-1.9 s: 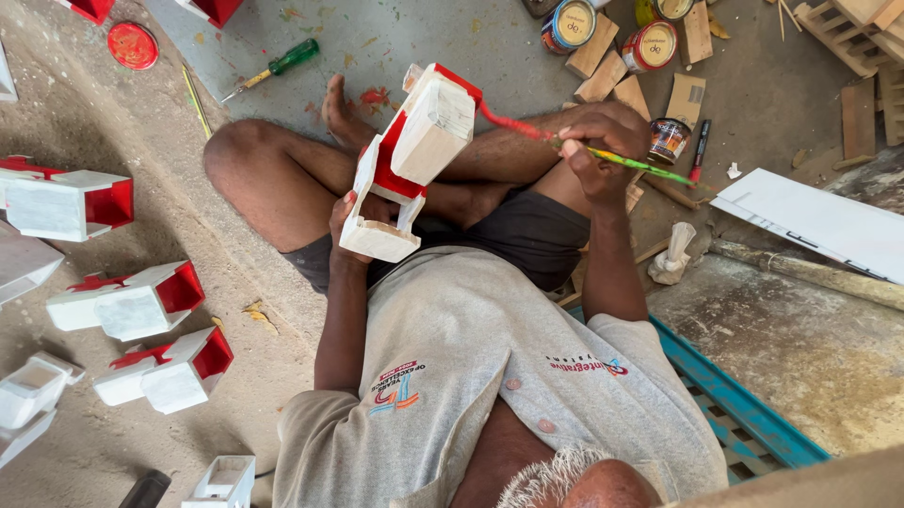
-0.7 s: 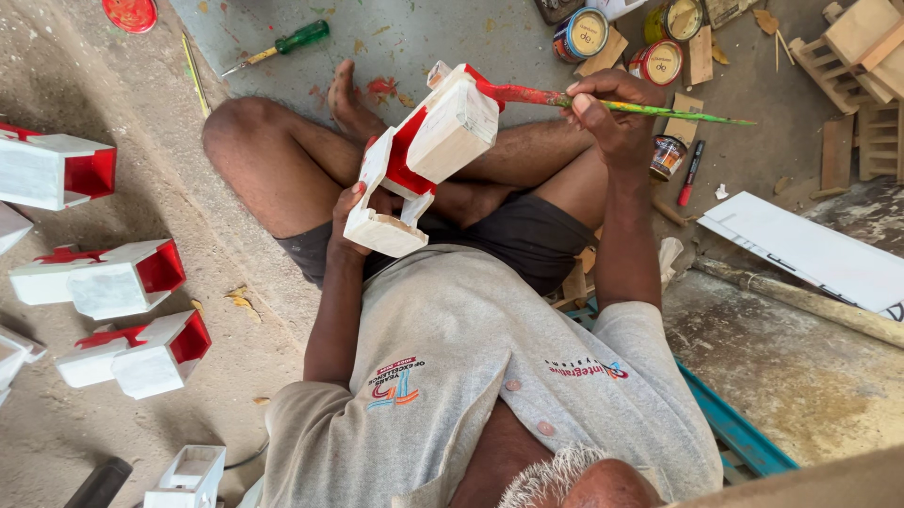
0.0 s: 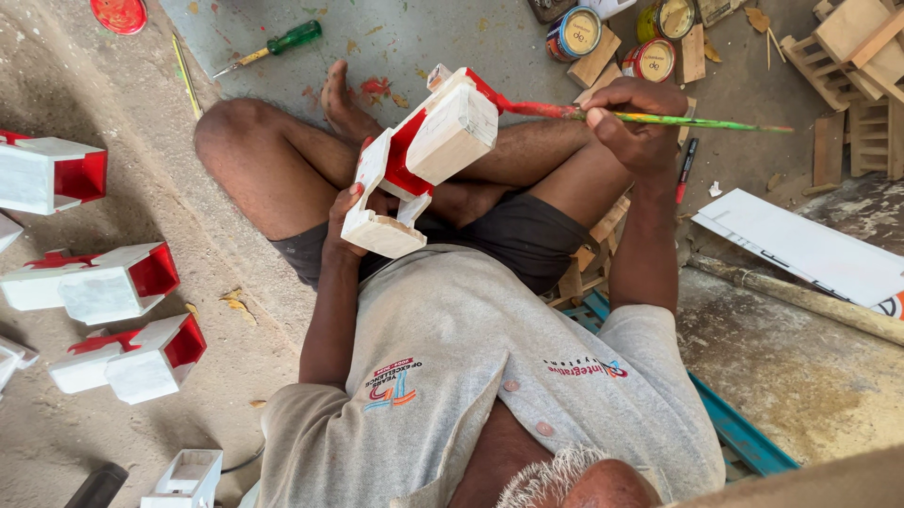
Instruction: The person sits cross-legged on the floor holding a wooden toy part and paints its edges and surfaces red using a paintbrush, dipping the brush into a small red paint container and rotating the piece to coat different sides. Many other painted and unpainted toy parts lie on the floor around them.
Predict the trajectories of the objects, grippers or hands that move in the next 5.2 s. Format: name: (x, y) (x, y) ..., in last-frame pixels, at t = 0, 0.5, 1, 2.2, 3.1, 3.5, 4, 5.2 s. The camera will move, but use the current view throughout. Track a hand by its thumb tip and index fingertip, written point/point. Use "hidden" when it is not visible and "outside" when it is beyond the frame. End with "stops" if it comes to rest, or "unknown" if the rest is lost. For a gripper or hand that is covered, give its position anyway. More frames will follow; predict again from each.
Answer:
white and red wooden toy truck body: (420, 161) (429, 162) (428, 158) (460, 152) (463, 154) (425, 159) (414, 158) (419, 146)
long green paintbrush with red tip: (638, 119) (644, 106) (661, 108) (707, 92) (731, 90) (646, 79) (622, 82) (618, 66)
left hand: (360, 176)/(383, 176) (369, 178)/(391, 177) (367, 173)/(389, 167) (400, 163)/(425, 159) (406, 171)/(419, 150) (363, 182)/(373, 137) (350, 184)/(361, 136) (356, 172)/(364, 124)
right hand: (595, 112)/(592, 105) (594, 99)/(588, 92) (610, 103)/(607, 95) (648, 89)/(644, 79) (668, 89)/(665, 79) (585, 79)/(580, 70) (564, 81)/(561, 71) (591, 58)/(591, 48)

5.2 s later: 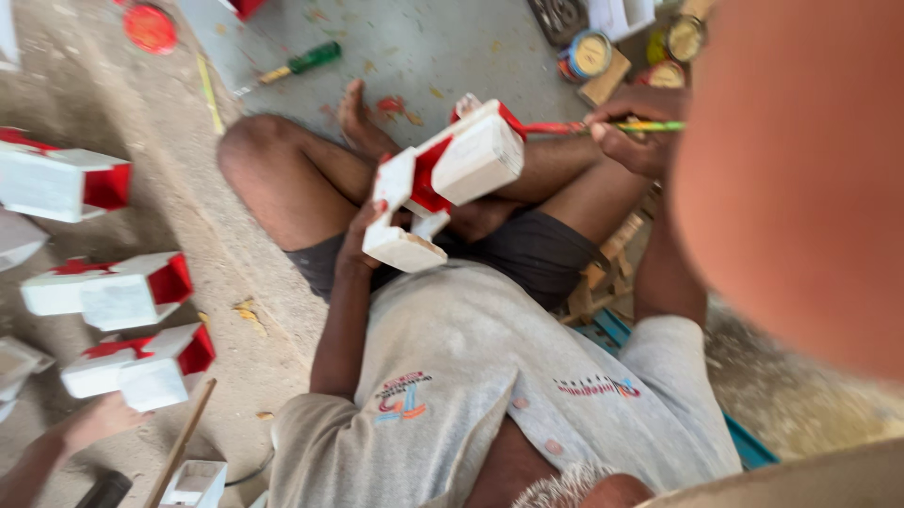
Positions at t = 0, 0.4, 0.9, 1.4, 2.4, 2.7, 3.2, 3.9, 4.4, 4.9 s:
white and red wooden toy truck body: (441, 181) (448, 177) (450, 157) (431, 171) (426, 194) (426, 190) (420, 181) (379, 218) (377, 227) (378, 201)
long green paintbrush with red tip: (621, 127) (641, 109) (689, 64) (668, 98) (714, 160) (679, 140) (656, 169) (555, 240) (419, 290) (392, 285)
left hand: (384, 203)/(390, 158) (391, 202)/(396, 157) (393, 175)/(405, 141) (373, 187)/(383, 138) (363, 216)/(375, 168) (367, 213)/(388, 184) (360, 209)/(392, 188) (306, 281)/(318, 182) (313, 264)/(298, 161) (321, 215)/(325, 143)
right hand: (598, 119)/(599, 110) (617, 119)/(617, 104) (639, 69)/(637, 53) (609, 102)/(606, 90) (665, 154)/(662, 137) (690, 146)/(681, 124) (658, 176)/(651, 134) (469, 289)/(525, 249) (351, 333)/(389, 328) (335, 305)/(363, 314)

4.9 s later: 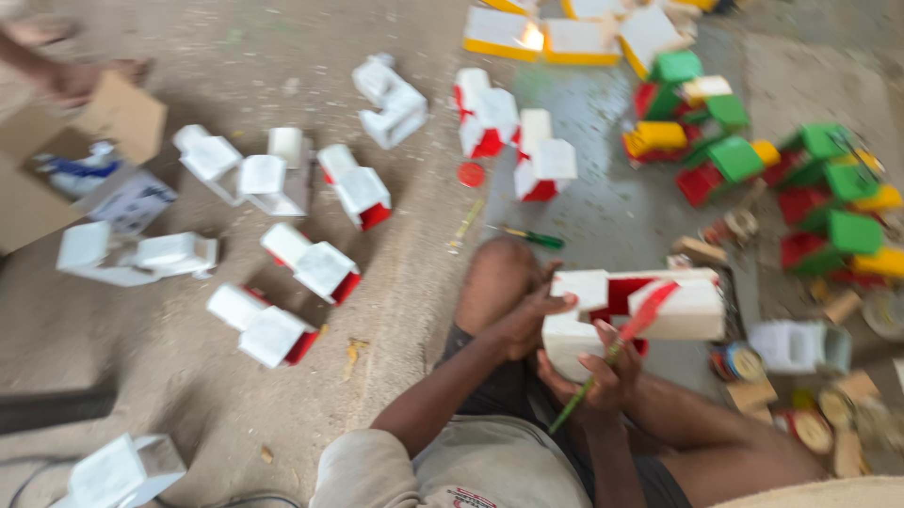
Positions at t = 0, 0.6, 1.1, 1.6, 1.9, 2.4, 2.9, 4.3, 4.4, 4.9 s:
white and red wooden toy truck body: (621, 310) (631, 313) (602, 309) (582, 309) (617, 302) (657, 257) (601, 234) (539, 254) stops
long green paintbrush with red tip: (610, 356) (674, 344) (717, 306) (772, 303) (811, 301) (770, 319) (831, 423) (688, 365) (680, 363) (668, 358)
left hand: (573, 299)/(581, 275) (541, 301)/(553, 258) (572, 346)/(556, 226) (574, 350)/(566, 234) (582, 336)/(581, 230) (608, 284)/(617, 206) (552, 198)/(587, 189) (551, 202)/(602, 222) stops
right hand: (542, 353)/(588, 356) (566, 322)/(641, 333) (564, 292)/(645, 295) (535, 267)/(619, 261) (641, 309)/(723, 312) (719, 288)/(774, 290) (873, 459)/(838, 415) (676, 354)/(670, 347) (670, 353)/(663, 346) (663, 348)/(653, 344)

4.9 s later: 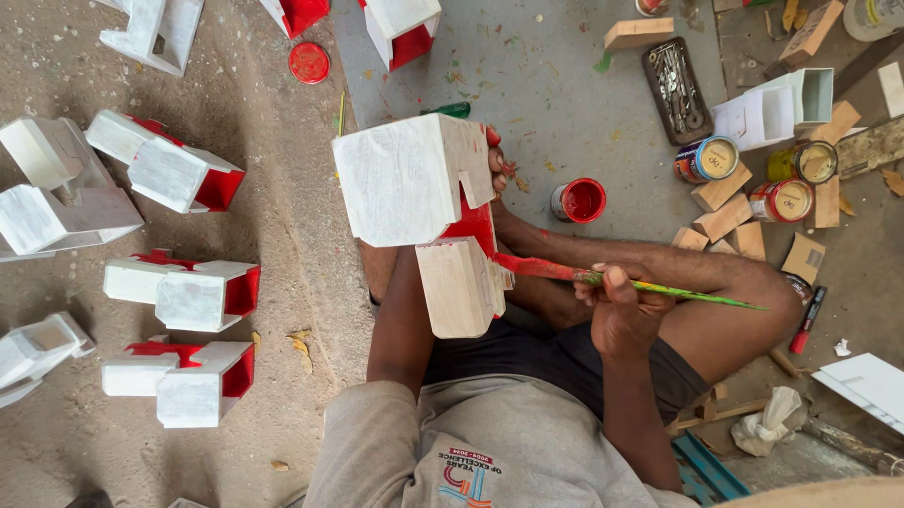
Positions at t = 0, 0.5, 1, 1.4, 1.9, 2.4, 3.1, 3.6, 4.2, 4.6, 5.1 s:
long green paintbrush with red tip: (624, 284) (628, 290) (643, 306) (649, 316) (642, 318) (665, 310) (654, 306) (649, 295) (648, 309) (650, 311) (668, 318)
left hand: (409, 142)/(489, 140) (407, 147)/(490, 143) (401, 148)/(490, 141) (403, 151)/(490, 141) (409, 152)/(493, 139) (415, 152)/(496, 142) (416, 153)/(496, 139) (416, 157)/(494, 138) stops
right hand: (616, 273)/(603, 270) (603, 274)/(595, 269) (602, 285)/(598, 282) (610, 295)/(606, 290) (593, 298)/(592, 292) (608, 292)/(605, 291) (603, 287)/(599, 285) (607, 283)/(601, 281) (599, 295)/(593, 295) (601, 295)/(598, 294) (617, 298)/(610, 296)

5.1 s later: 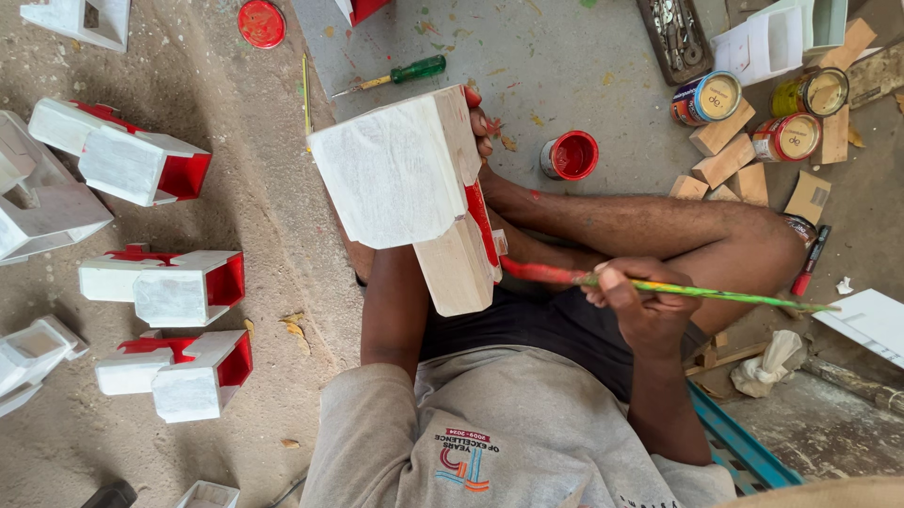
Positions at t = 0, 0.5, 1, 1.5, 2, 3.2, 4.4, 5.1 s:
white and red wooden toy truck body: (410, 198) (413, 194) (412, 193) (452, 178) (543, 158) (655, 168) (689, 197) (674, 266)
long green paintbrush with red tip: (664, 288) (649, 261) (673, 279) (725, 313) (806, 347) outside outside outside
left hand: (377, 137)/(460, 93) (378, 139)/(460, 91) (379, 142)/(457, 88) (372, 164)/(420, 99) (448, 184)/(468, 123) (628, 218)/(529, 118) (602, 299)/(539, 130) (579, 298)/(571, 168)
right hand: (609, 269)/(602, 267) (595, 248)/(588, 244) (651, 268)/(643, 255) (721, 330)/(714, 287) (805, 371)/(800, 326) outside/(887, 380) (895, 440)/outside (864, 401)/outside

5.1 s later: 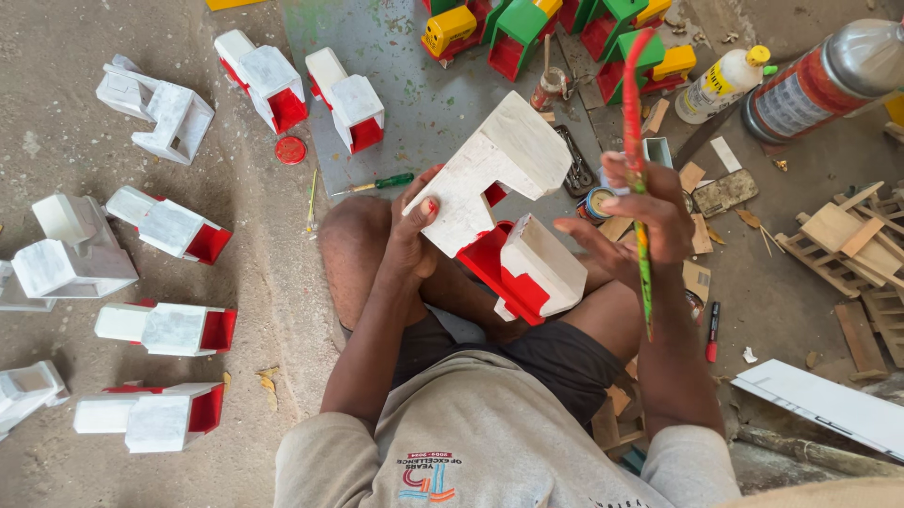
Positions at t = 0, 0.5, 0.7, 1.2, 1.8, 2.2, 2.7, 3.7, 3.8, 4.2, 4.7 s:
white and red wooden toy truck body: (497, 209) (502, 203) (504, 195) (505, 178) (494, 210) (463, 161) (468, 196) (487, 205) (485, 195) (469, 177) (457, 180)
long green paintbrush with red tip: (638, 183) (600, 161) (600, 147) (648, 112) (648, 102) (699, 170) (650, 231) (655, 219) (644, 211) (595, 205) (555, 209)
left hand: (432, 204)/(445, 167) (439, 192)/(463, 166) (409, 165)/(462, 147) (494, 185)/(403, 148) (496, 190)/(461, 144) (466, 239)/(459, 182) (437, 239)/(448, 207) (459, 245)/(459, 201) (459, 239)/(457, 194) (454, 223)/(447, 178) (435, 226)/(430, 185)
right hand: (557, 227)/(614, 201) (546, 192)/(581, 183) (547, 176)/(586, 163) (568, 120)/(617, 79) (565, 127)/(625, 78) (695, 144)/(684, 143) (650, 226)/(650, 201) (639, 207)/(635, 207) (623, 200)/(620, 202) (564, 201)/(567, 199) (529, 201)/(531, 196)

